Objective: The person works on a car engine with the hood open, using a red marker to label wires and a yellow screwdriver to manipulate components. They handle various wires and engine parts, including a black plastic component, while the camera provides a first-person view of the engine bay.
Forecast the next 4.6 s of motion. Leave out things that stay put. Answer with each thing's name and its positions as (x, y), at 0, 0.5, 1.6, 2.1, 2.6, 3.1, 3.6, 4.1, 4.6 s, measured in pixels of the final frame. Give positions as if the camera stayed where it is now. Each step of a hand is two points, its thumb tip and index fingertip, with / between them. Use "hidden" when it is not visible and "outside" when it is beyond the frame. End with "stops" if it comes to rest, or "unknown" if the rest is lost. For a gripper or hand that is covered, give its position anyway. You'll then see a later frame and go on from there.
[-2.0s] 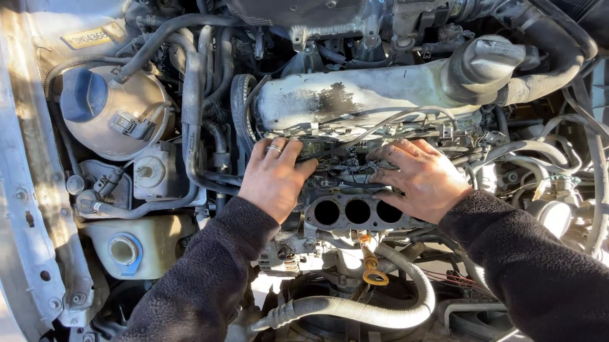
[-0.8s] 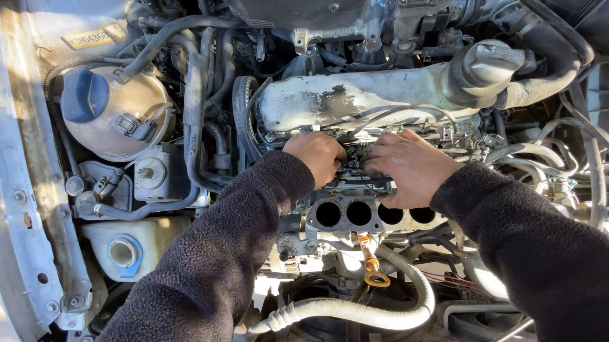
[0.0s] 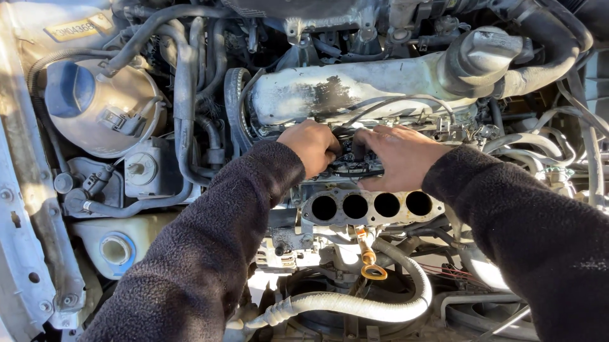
black wiring harness with connectors: (350, 173) (348, 173) (355, 180) (353, 180) (355, 177) (352, 170) (343, 172) (334, 170) (341, 174)
left hand: (336, 150)/(334, 151) (337, 149)/(333, 153) (335, 153)/(340, 150) (324, 152)/(335, 147) (310, 190)/(315, 162) (326, 185)/(327, 171) (299, 186)/(306, 143) (285, 175)/(297, 153) (289, 161)/(294, 161)
right hand: (361, 188)/(360, 142) (356, 188)/(359, 140) (355, 210)/(363, 164) (363, 200)/(362, 159) (373, 186)/(364, 159) (370, 171)/(361, 155) (368, 169)/(355, 149) (359, 177)/(353, 154) (364, 177)/(343, 154)

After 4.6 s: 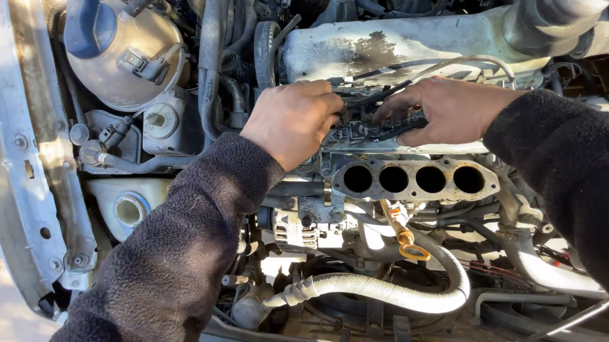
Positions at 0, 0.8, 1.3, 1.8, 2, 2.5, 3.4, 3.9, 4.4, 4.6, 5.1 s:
black wiring harness with connectors: (381, 135) (387, 125) (412, 122) (417, 112) (419, 111) (414, 116) (410, 120) (406, 121) (405, 122) (405, 123) (397, 124)
left hand: (323, 113)/(328, 113) (350, 157)/(351, 107) (351, 109)/(345, 93) (358, 132)/(363, 88) (366, 131)/(374, 87) (359, 135)/(382, 102) (351, 138)/(376, 108) (347, 140)/(371, 109) (348, 138)/(368, 110) (347, 138)/(367, 112) (354, 137)/(370, 103)
right hand: (406, 142)/(382, 118) (409, 132)/(394, 98) (441, 141)/(433, 92) (441, 121)/(435, 90) (440, 120)/(438, 88) (438, 123)/(436, 91) (435, 127)/(434, 95) (433, 126)/(431, 96) (433, 126)/(431, 98) (433, 127)/(433, 101) (426, 136)/(408, 97)

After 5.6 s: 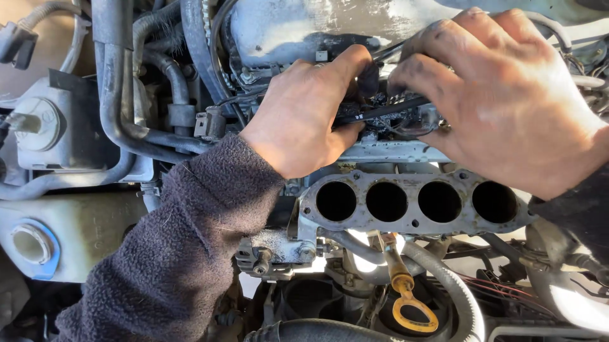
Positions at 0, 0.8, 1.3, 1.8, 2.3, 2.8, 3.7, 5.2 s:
black wiring harness with connectors: (390, 108) (386, 108) (391, 109) (392, 115) (390, 109) (394, 103) (398, 89) (445, 98)
left hand: (348, 125)/(365, 71) (348, 120)/(356, 66) (351, 120)/(354, 70) (357, 127)/(365, 78) (358, 122)/(368, 73) (359, 122)/(372, 71) (363, 119)/(382, 63) (368, 137)/(377, 93)
right hand: (425, 119)/(402, 61) (419, 105)/(413, 117) (437, 133)/(435, 121) (430, 114)/(421, 110) (431, 116)/(417, 107) (422, 118)/(410, 107) (446, 114)/(428, 105) (519, 106)/(526, 72)

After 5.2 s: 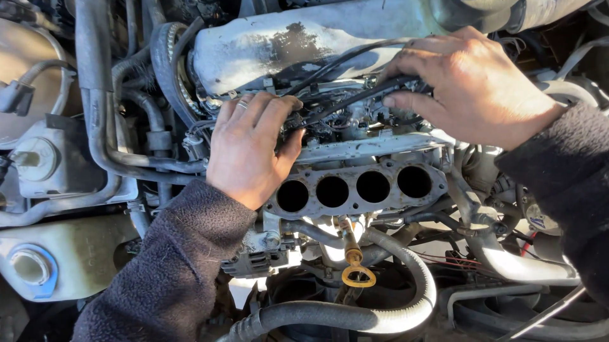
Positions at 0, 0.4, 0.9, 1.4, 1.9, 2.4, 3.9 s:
black wiring harness with connectors: (352, 99) (370, 101) (376, 98) (383, 118) (379, 144) (375, 164) (319, 142)
left hand: (296, 133)/(294, 101) (297, 134)/(296, 110) (293, 129)/(297, 108) (292, 132)/(295, 110) (294, 134)/(289, 112) (296, 143)/(296, 114) (207, 91)/(206, 81)
right hand: (397, 100)/(398, 76) (452, 107)/(424, 59) (470, 95)/(471, 72) (493, 120)/(491, 102) (484, 160)/(478, 132) (465, 158)/(471, 150) (358, 105)/(354, 71)

